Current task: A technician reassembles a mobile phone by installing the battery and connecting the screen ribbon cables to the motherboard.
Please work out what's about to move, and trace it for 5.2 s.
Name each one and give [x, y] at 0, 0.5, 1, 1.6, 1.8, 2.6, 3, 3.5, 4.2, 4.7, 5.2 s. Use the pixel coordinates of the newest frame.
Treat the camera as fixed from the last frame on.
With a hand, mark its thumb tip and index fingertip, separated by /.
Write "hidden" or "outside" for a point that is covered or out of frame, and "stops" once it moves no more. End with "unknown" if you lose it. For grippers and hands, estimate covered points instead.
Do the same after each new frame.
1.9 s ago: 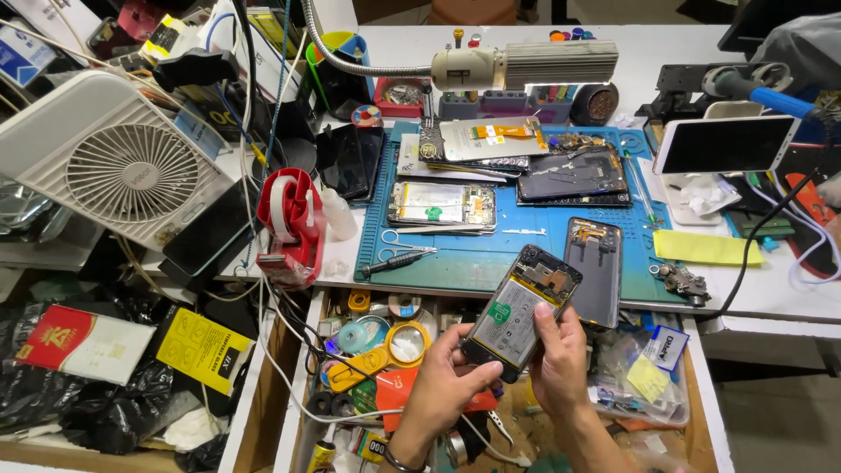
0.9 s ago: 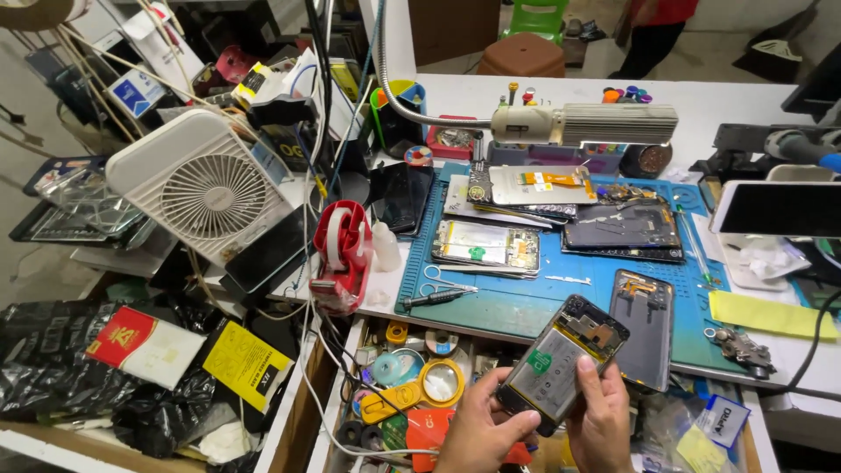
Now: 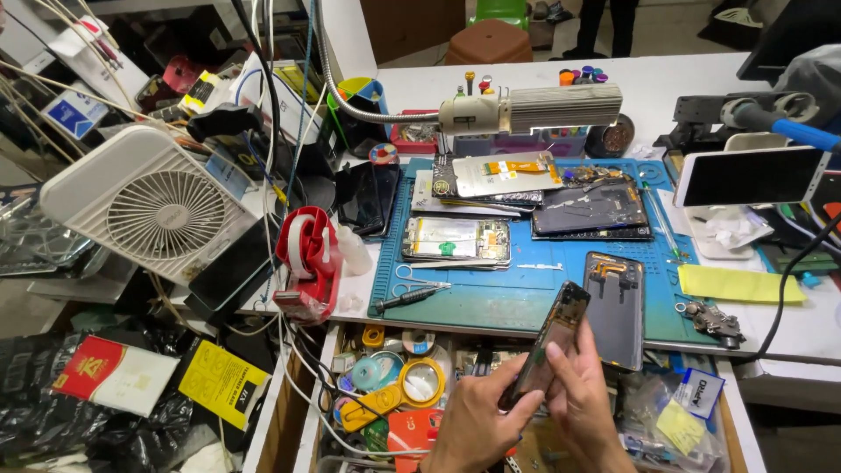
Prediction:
black smartphone with exposed battery: [548, 347] [545, 351] [539, 351] [512, 375] [513, 376] [516, 379] [515, 377] [514, 377] [512, 376] [525, 365] [524, 369]
left hand: [538, 393]/[539, 354] [546, 409]/[535, 351] [537, 390]/[535, 359] [497, 364]/[504, 368] [496, 366]/[503, 371] [495, 370]/[499, 374] [496, 367]/[499, 374] [493, 367]/[494, 376] [493, 368]/[494, 377] [509, 382]/[506, 350] [500, 367]/[501, 373]
right hand: [550, 346]/[569, 299] [555, 350]/[570, 302] [546, 356]/[556, 316] [512, 373]/[518, 327] [512, 375]/[516, 328] [510, 379]/[516, 332] [510, 376]/[516, 330] [506, 374]/[511, 329] [506, 376]/[510, 330] [519, 362]/[527, 312] [511, 381]/[528, 316]

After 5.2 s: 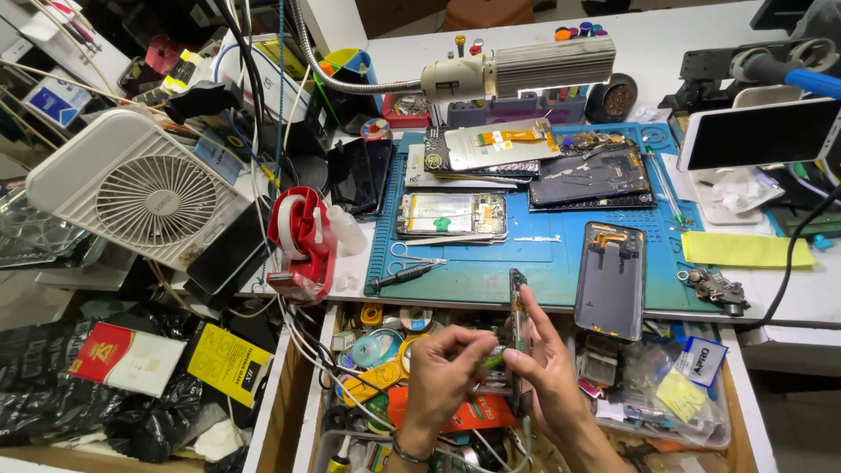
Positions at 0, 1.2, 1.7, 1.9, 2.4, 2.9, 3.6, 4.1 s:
small black screwdriver: [405, 275] [404, 265] [409, 288] [457, 326] [487, 351] hidden hidden hidden
left hand: [492, 341]/[494, 346] [398, 269]/[400, 255] [414, 288]/[384, 260] [466, 328]/[476, 315] [494, 359]/[478, 345] [503, 365]/[490, 357] stops

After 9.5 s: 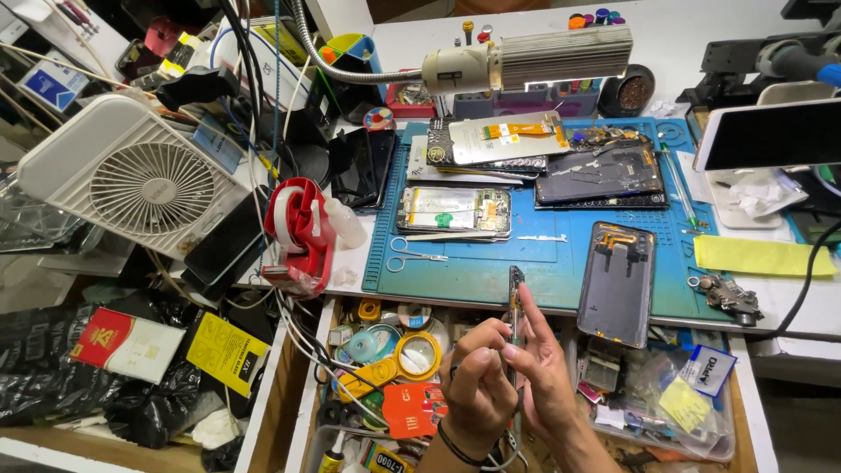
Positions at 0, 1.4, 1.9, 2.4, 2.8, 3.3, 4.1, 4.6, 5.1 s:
black smartphone with exposed battery: [516, 336] [517, 332] [516, 332] [517, 334] [516, 334] [516, 334] [515, 338] [549, 342] [551, 341]
small black screwdriver: [455, 371] [460, 369] [457, 369] [455, 369] [456, 369] [457, 369] [450, 380] [403, 317] [454, 305]
left hand: [494, 360]/[483, 354] [492, 358]/[484, 349] [491, 355]/[484, 350] [493, 357]/[482, 352] [493, 358]/[483, 353] [490, 358]/[484, 350] [487, 366]/[482, 365] [386, 320]/[344, 305] [467, 305]/[459, 280]
right hand: [503, 350]/[522, 286] [501, 348]/[521, 285] [501, 347]/[521, 284] [501, 349]/[522, 284] [502, 349]/[523, 285] [502, 349]/[522, 285] [503, 348]/[523, 286] [580, 345]/[517, 293] [584, 343]/[520, 298]

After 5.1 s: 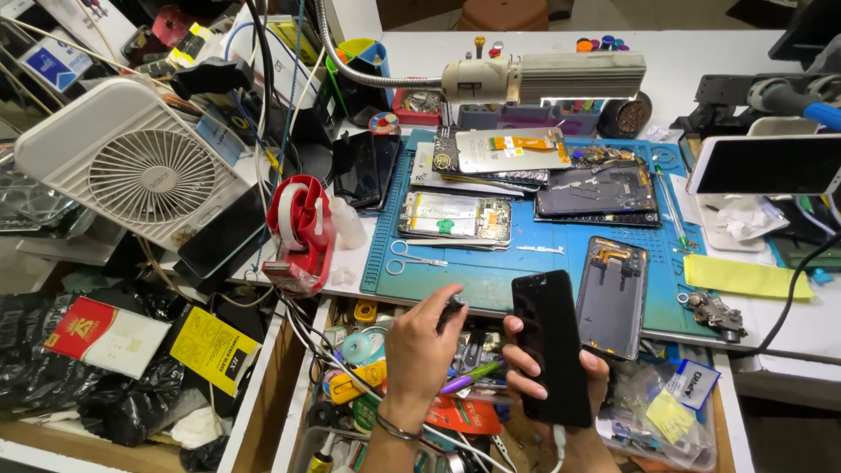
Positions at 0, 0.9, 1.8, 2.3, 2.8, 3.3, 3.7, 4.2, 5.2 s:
black smartphone with exposed battery: [551, 348] [551, 326] [554, 328] [607, 336] [621, 336] [682, 361] [656, 362] [510, 280] [471, 238]
small black screwdriver: [451, 310] hidden hidden [470, 333] [470, 333] [470, 333] [470, 333] hidden hidden
white charging cable: [357, 385] [357, 385] [357, 385] [356, 422] [359, 409] [324, 424] [275, 451] [288, 463] [306, 448]
left hand: [467, 310]/[460, 285] [520, 352]/[530, 351] [515, 334]/[535, 342] [542, 381]/[547, 403] [557, 382]/[541, 414] [575, 403]/[548, 427] [555, 426]/[532, 460] [486, 334]/[491, 365] [467, 294]/[475, 324]
right hand: [584, 351]/[521, 305] [596, 339]/[547, 303] [564, 330]/[539, 309] [617, 328]/[582, 287] [689, 348]/[597, 287] [768, 404]/[651, 293] [762, 397]/[610, 285] [564, 250]/[476, 257] [503, 194]/[441, 234]

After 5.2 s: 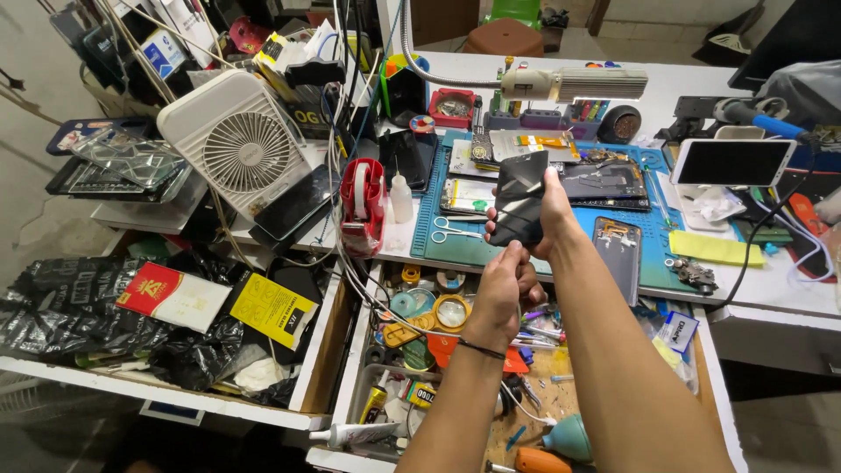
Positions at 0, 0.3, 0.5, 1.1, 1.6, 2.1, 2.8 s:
black smartphone with exposed battery: [519, 200] [510, 196] [508, 193] [523, 180] [528, 160] [594, 142] [586, 268]
white charging cable: [418, 330] [418, 329] [418, 327] [424, 327] [410, 318] [403, 348] [426, 323]
left hand: [516, 242]/[524, 261] [507, 239]/[518, 256] [507, 235]/[517, 253] [518, 224]/[532, 247] [518, 203]/[526, 224] [502, 254]/[512, 274] [537, 288]/[541, 265]
right hand: [544, 167]/[497, 196] [538, 163]/[492, 195] [533, 161]/[485, 192] [551, 161]/[496, 184] [553, 142]/[509, 168] [642, 122]/[564, 138] [612, 271]/[566, 246]

